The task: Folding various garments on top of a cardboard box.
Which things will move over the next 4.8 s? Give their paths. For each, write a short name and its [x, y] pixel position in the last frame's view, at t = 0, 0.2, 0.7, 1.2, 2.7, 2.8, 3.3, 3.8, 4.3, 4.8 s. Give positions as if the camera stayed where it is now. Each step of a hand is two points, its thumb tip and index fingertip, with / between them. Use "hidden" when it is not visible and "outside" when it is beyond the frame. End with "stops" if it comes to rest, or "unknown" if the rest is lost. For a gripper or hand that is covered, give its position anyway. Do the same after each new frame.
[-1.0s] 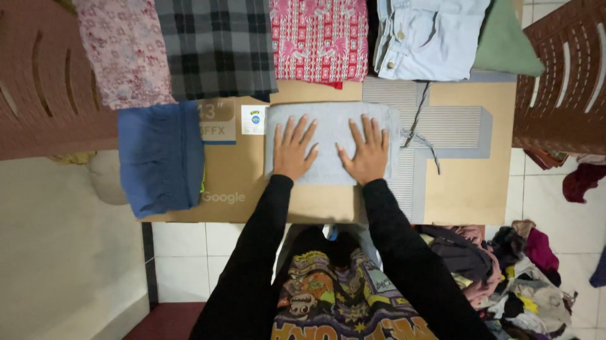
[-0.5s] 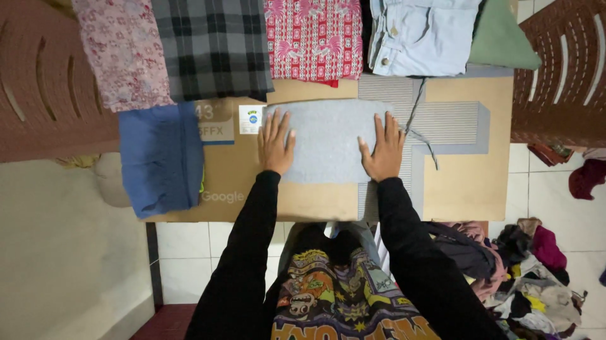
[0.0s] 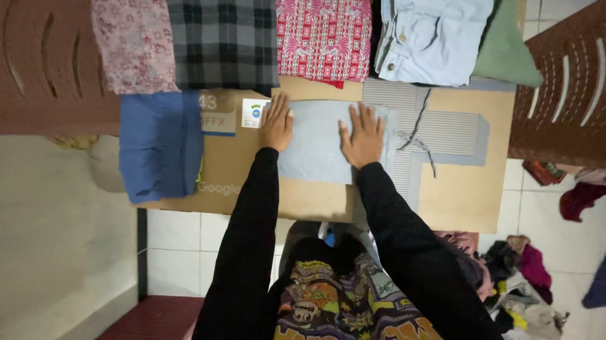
folded light grey drawstring shorts: [328, 141] [328, 141] [324, 139] [315, 153] [257, 73] [243, 45] outside outside outside outside
left hand: [290, 115]/[288, 96] [263, 114]/[249, 104] [281, 130]/[262, 126] [273, 160]/[277, 156] [258, 160]/[271, 155] [262, 158]/[259, 145] [210, 69]/[222, 63] [201, 72]/[218, 65] [207, 69]/[203, 66] [206, 80]/[222, 81]
right hand: [343, 126]/[352, 107] [362, 124]/[373, 107] [375, 137]/[405, 130] [368, 143]/[371, 140] outside outside outside outside [239, 54]/[258, 40] [256, 71]/[265, 58]

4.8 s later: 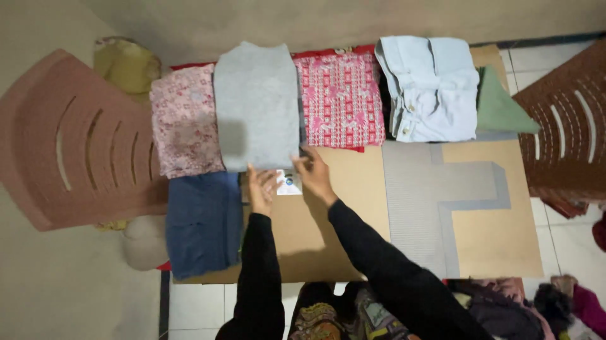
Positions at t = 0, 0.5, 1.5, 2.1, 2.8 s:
dusty pink garment: [516, 300] [516, 300] [516, 300] [516, 300] [537, 311]
left hand: [249, 167]/[260, 164] [299, 189]/[298, 197] [378, 226]/[376, 229] [432, 308]/[426, 307] [414, 295]/[408, 296]
right hand: [294, 160]/[300, 147] [367, 190]/[370, 190] [435, 249]/[423, 262] outside [515, 330]/[509, 329]

